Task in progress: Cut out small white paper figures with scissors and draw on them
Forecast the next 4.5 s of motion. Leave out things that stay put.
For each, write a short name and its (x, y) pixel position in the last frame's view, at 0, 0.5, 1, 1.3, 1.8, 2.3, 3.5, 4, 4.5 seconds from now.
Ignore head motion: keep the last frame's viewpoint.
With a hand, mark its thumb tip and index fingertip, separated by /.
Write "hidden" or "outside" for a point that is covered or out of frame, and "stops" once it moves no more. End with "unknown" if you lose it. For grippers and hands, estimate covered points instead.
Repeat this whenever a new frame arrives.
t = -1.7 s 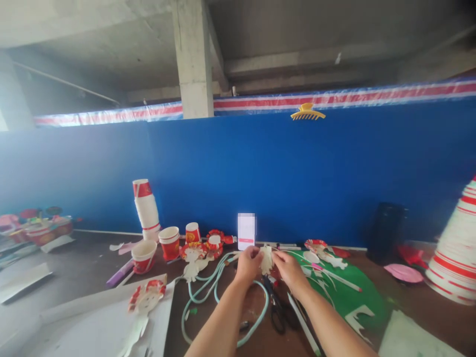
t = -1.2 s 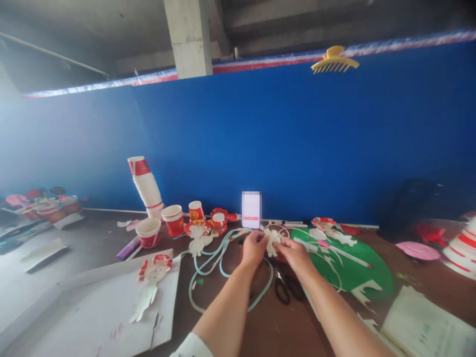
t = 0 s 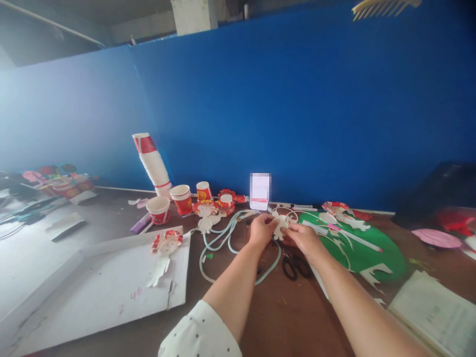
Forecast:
small white paper figure: (280, 226) (280, 225) (283, 223) (283, 222) (284, 224) (289, 224) (290, 227) (290, 227) (287, 218)
left hand: (279, 220)/(276, 221) (278, 220)/(276, 222) (281, 223)/(278, 225) (281, 225)/(278, 228) (282, 225)/(278, 226) (285, 227)/(285, 212) (288, 230)/(282, 227) (288, 231)/(282, 227) (277, 218)/(276, 210)
right hand: (278, 229)/(278, 228) (279, 228)/(278, 227) (284, 227)/(283, 224) (283, 227)/(283, 223) (286, 227)/(284, 220) (292, 224)/(292, 223) (288, 230)/(289, 227) (289, 229)/(289, 226) (290, 220)/(293, 206)

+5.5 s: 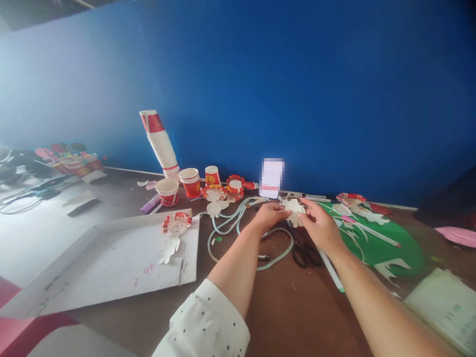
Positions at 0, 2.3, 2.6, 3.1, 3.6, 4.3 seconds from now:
small white paper figure: (295, 210) (297, 212) (299, 211) (310, 207) (322, 203) (322, 203)
right hand: (298, 213)/(299, 197) (300, 213)/(299, 203) (304, 212)/(302, 204) (313, 206)/(312, 207) (323, 204)/(324, 203) (322, 204)/(324, 205)

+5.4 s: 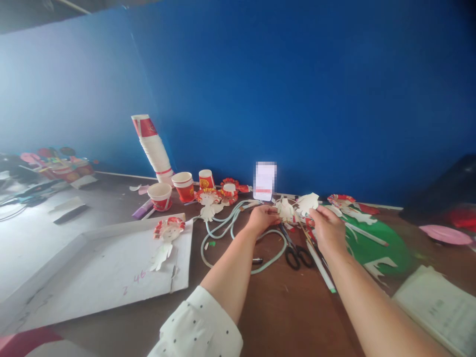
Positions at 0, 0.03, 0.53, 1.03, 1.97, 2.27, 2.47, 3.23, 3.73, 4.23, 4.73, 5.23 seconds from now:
small white paper figure: (308, 204) (308, 204) (307, 208) (346, 194) (337, 208) (300, 209) (287, 212) (283, 212) (300, 193) (443, 199) (357, 201) (291, 228)
rectangular white paper piece: hidden hidden hidden (370, 303) (370, 303) (370, 303) (370, 303) (370, 303) (370, 303) (378, 313) (297, 223) (286, 229)
left hand: (282, 216)/(280, 212) (283, 216)/(280, 212) (287, 216)/(283, 213) (276, 208)/(277, 209) (275, 215)/(277, 214) (277, 215)/(278, 214) (275, 214)/(277, 213) (260, 198)/(261, 195) (274, 233)/(275, 231) (375, 301)/(378, 296) (294, 230)/(293, 231) (282, 228)/(282, 229)
right hand: (309, 209)/(310, 205) (308, 209)/(310, 205) (298, 207)/(309, 199) (354, 195)/(363, 190) (335, 211)/(331, 209) (299, 208)/(298, 201) (289, 208)/(287, 204) (291, 210)/(287, 208) (308, 190)/(302, 187) (452, 188)/(454, 185) (364, 194)/(361, 192) (297, 225)/(296, 224)

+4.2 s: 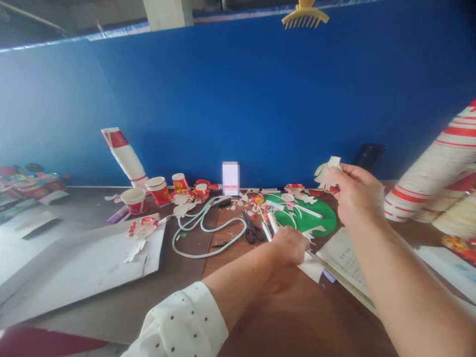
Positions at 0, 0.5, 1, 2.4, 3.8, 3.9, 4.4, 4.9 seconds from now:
small white paper figure: (326, 174) (283, 183) (249, 213) (246, 214) (247, 211) (246, 211) (241, 214) (237, 213)
rectangular white paper piece: (312, 267) (254, 208) (249, 215) (248, 215) (249, 211) (248, 211) (244, 215) (240, 215)
left hand: (305, 256)/(309, 253) (250, 213)/(250, 214) (243, 215)/(245, 215) (242, 213)/(240, 218) (246, 215)/(243, 217) (246, 214)/(243, 216) (243, 211)/(242, 214) (239, 208)/(239, 213)
right hand: (327, 166)/(331, 164) (284, 176)/(287, 176) (252, 209)/(254, 210) (252, 208)/(250, 211) (246, 214)/(248, 215) (245, 214)/(247, 215) (239, 217)/(242, 218) (244, 210)/(241, 217)

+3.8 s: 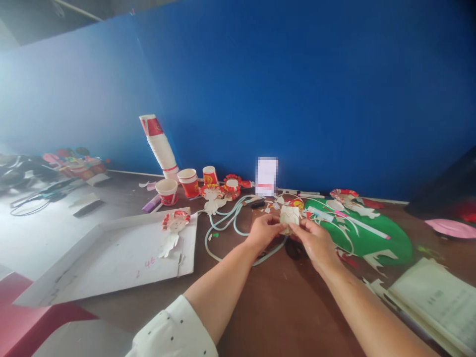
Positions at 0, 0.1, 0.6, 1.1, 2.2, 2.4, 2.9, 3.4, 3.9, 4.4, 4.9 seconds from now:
small white paper figure: (289, 218) (288, 218) (283, 222) (278, 219) (278, 219) (278, 220) (283, 221) (281, 222) (277, 219) (278, 219) (282, 221)
rectangular white paper piece: (289, 218) (288, 218) (284, 223) (279, 222) (278, 223) (279, 223) (283, 223) (281, 224) (278, 222) (278, 222) (282, 224)
left hand: (289, 224)/(283, 224) (289, 223)/(284, 224) (288, 219)/(283, 222) (281, 215)/(278, 220) (283, 216)/(278, 220) (284, 216)/(278, 221) (271, 203)/(281, 215) (285, 219)/(280, 220) (280, 215)/(277, 217) (281, 216)/(277, 219) (286, 217)/(282, 220)
right hand: (289, 222)/(289, 222) (288, 223)/(288, 223) (282, 226)/(282, 226) (289, 219)/(283, 225) (279, 233)/(280, 230) (279, 230)/(280, 229) (285, 227)/(283, 227) (282, 228)/(281, 228) (291, 220)/(284, 220) (285, 223)/(282, 224) (283, 227)/(282, 228)

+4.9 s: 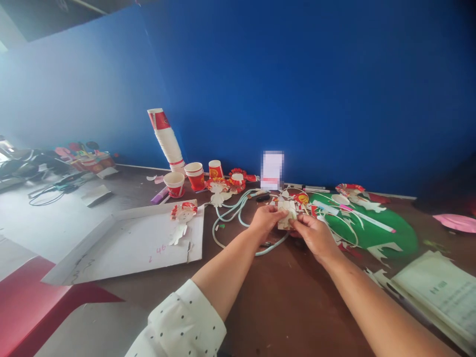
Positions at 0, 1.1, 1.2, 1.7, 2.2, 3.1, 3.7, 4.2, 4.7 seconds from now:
small white paper figure: (287, 213) (268, 204) (268, 204) (270, 207) (271, 207) (273, 207) (273, 205) (276, 206) (278, 207)
rectangular white paper piece: (287, 216) (269, 206) (269, 206) (271, 209) (271, 209) (273, 209) (274, 207) (277, 208) (279, 209)
white pen with black tip: hidden (344, 262) (344, 262) (344, 262) (344, 262) (344, 262) (333, 244) (325, 205) (311, 210)
left hand: (292, 209)/(287, 212) (269, 203)/(268, 206) stops
right hand: (289, 218)/(287, 220) (312, 209)/(308, 209) (317, 208)/(313, 208) (319, 237)/(323, 240) (321, 241)/(322, 240) (335, 246)/(340, 244) (324, 226)/(314, 215) (313, 205)/(313, 197) (294, 203)/(293, 203)

